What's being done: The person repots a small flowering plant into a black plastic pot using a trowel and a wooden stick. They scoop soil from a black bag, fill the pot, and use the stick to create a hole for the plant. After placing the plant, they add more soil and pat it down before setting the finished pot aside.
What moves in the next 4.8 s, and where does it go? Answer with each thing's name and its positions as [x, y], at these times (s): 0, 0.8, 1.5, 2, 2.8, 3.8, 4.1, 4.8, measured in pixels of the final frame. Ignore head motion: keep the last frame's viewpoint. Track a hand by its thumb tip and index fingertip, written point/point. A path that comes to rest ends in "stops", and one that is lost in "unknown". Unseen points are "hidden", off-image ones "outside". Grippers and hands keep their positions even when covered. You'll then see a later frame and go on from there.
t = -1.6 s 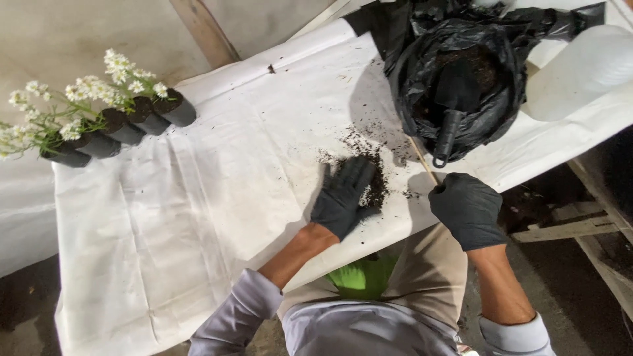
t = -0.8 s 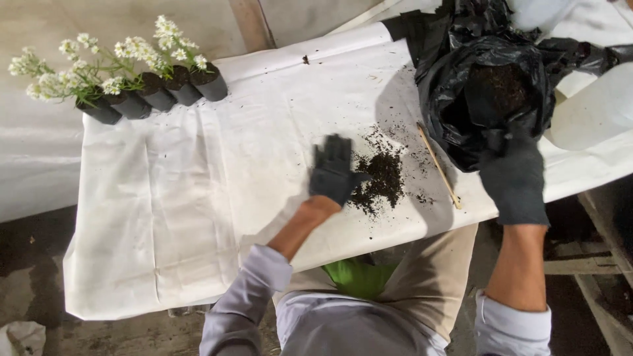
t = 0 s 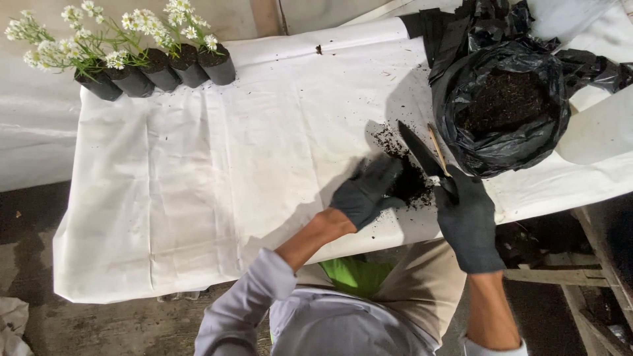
black hand trowel: [427, 164] [396, 182] [446, 205] [414, 215] [565, 105] [413, 177] [408, 145] [399, 136]
left hand: [407, 207]/[403, 157] [361, 178]/[341, 150] [370, 176]/[368, 151] [413, 164]/[409, 147] [398, 195]/[399, 153] [387, 184]/[381, 152] [369, 176]/[362, 146] [358, 178]/[338, 147]
right hand: [440, 188]/[449, 169] [417, 196]/[407, 176] [447, 227]/[453, 218] [416, 229]/[408, 244] [559, 138]/[572, 127] [418, 205]/[416, 195] [415, 164]/[420, 160] [417, 155]/[417, 149]

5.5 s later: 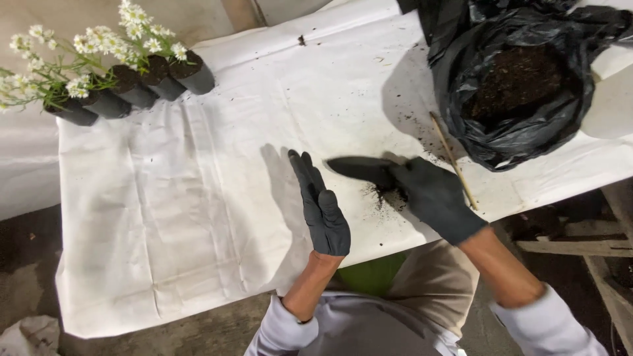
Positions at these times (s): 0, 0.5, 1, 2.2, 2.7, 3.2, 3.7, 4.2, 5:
black hand trowel: [376, 172] [312, 204] [375, 254] [416, 207] [420, 210] [572, 113] [548, 113] [516, 117] [596, 19]
black plastic bag of soil: [514, 91] [514, 91] [514, 91] [514, 91] [514, 91] [514, 91] [514, 91] [516, 90] [526, 81]
left hand: [332, 188]/[290, 162] [276, 188]/[272, 154] [278, 183]/[291, 152] [403, 179]/[391, 158] [389, 177]/[392, 148] [374, 201]/[375, 175] [385, 209]/[385, 185] [496, 94]/[464, 33] [506, 42]/outside
right hand: [395, 178]/[385, 161] [321, 237]/[322, 205] [399, 274]/[386, 253] [426, 231]/[417, 225] [440, 234]/[430, 243] [565, 142]/[550, 135] [555, 146]/[578, 124] [547, 137]/[551, 121] [585, 1]/outside

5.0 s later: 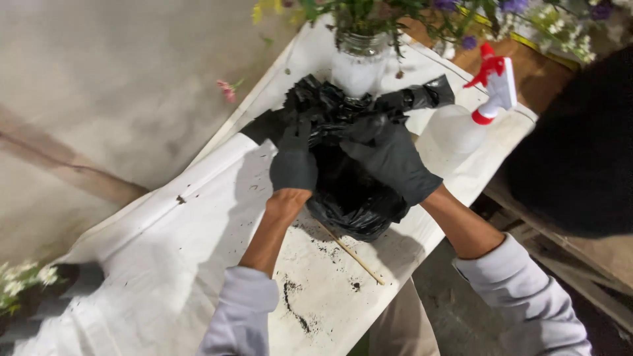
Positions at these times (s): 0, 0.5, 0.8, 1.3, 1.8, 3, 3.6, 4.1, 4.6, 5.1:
black hand trowel: [358, 143] [428, 68] [399, 157] [395, 212] [407, 210] [472, 205] [399, 181] [391, 174] [393, 169] [395, 182]
black plastic bag of soil: [356, 176] [356, 179] [350, 178] [348, 183] [359, 183] [366, 190] stops
left hand: [329, 153]/[317, 118] [327, 150]/[322, 117] [335, 142]/[331, 120] [322, 142]/[314, 127] [345, 168]/[330, 135] [334, 149]/[335, 157] [340, 146]/[326, 129] [349, 145]/[341, 139] [349, 140]/[343, 137] [347, 143]/[340, 145]
right hand: [344, 137]/[347, 129] [395, 60]/[397, 57] [407, 157]/[388, 133] [372, 231]/[364, 202] [380, 229]/[374, 201] [445, 211]/[446, 176] [393, 162]/[401, 151] [394, 174]/[402, 180] [384, 160]/[386, 159] [402, 170]/[401, 168]

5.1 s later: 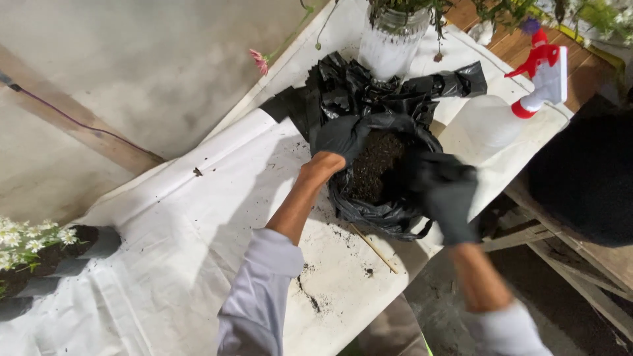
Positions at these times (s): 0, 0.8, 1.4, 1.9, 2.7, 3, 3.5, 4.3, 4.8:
black hand trowel: [420, 172] [448, 160] [454, 179] [436, 184] [432, 182] [450, 204] [451, 185] [448, 202] [427, 183]
left hand: [371, 128]/[362, 130] [396, 170]/[378, 133] [408, 225]/[417, 243] [429, 244]/[430, 226] [424, 238]/[415, 244] [425, 242]/[418, 242] [426, 263]/[423, 225] [395, 244]/[396, 240] [394, 240]/[396, 233]
right hand: [429, 161]/[429, 158] [459, 152]/[457, 162] [463, 176]/[474, 186] [425, 170]/[430, 171] [435, 165]/[453, 168] [450, 188]/[455, 197] [435, 174]/[439, 180] [427, 190]/[433, 198] [415, 167]/[420, 175]

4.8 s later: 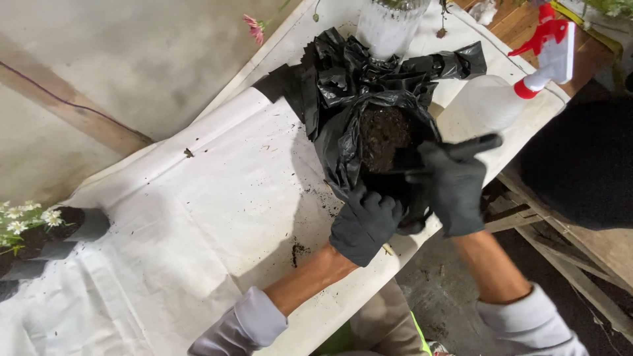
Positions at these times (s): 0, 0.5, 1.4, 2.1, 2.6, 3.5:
black hand trowel: [427, 158] [427, 106] [447, 197] [448, 131] [417, 119] [418, 138]
left hand: [390, 218]/[393, 211] [404, 204]/[397, 204] [411, 214]/[404, 203] [413, 221]/[406, 205] [383, 160]/[364, 128] [343, 134]/[340, 96]
right hand: [415, 142]/[420, 150] [423, 88]/[436, 107] [441, 186]/[442, 194] [443, 118]/[449, 131] [407, 109]/[417, 110] [415, 131]/[418, 138]

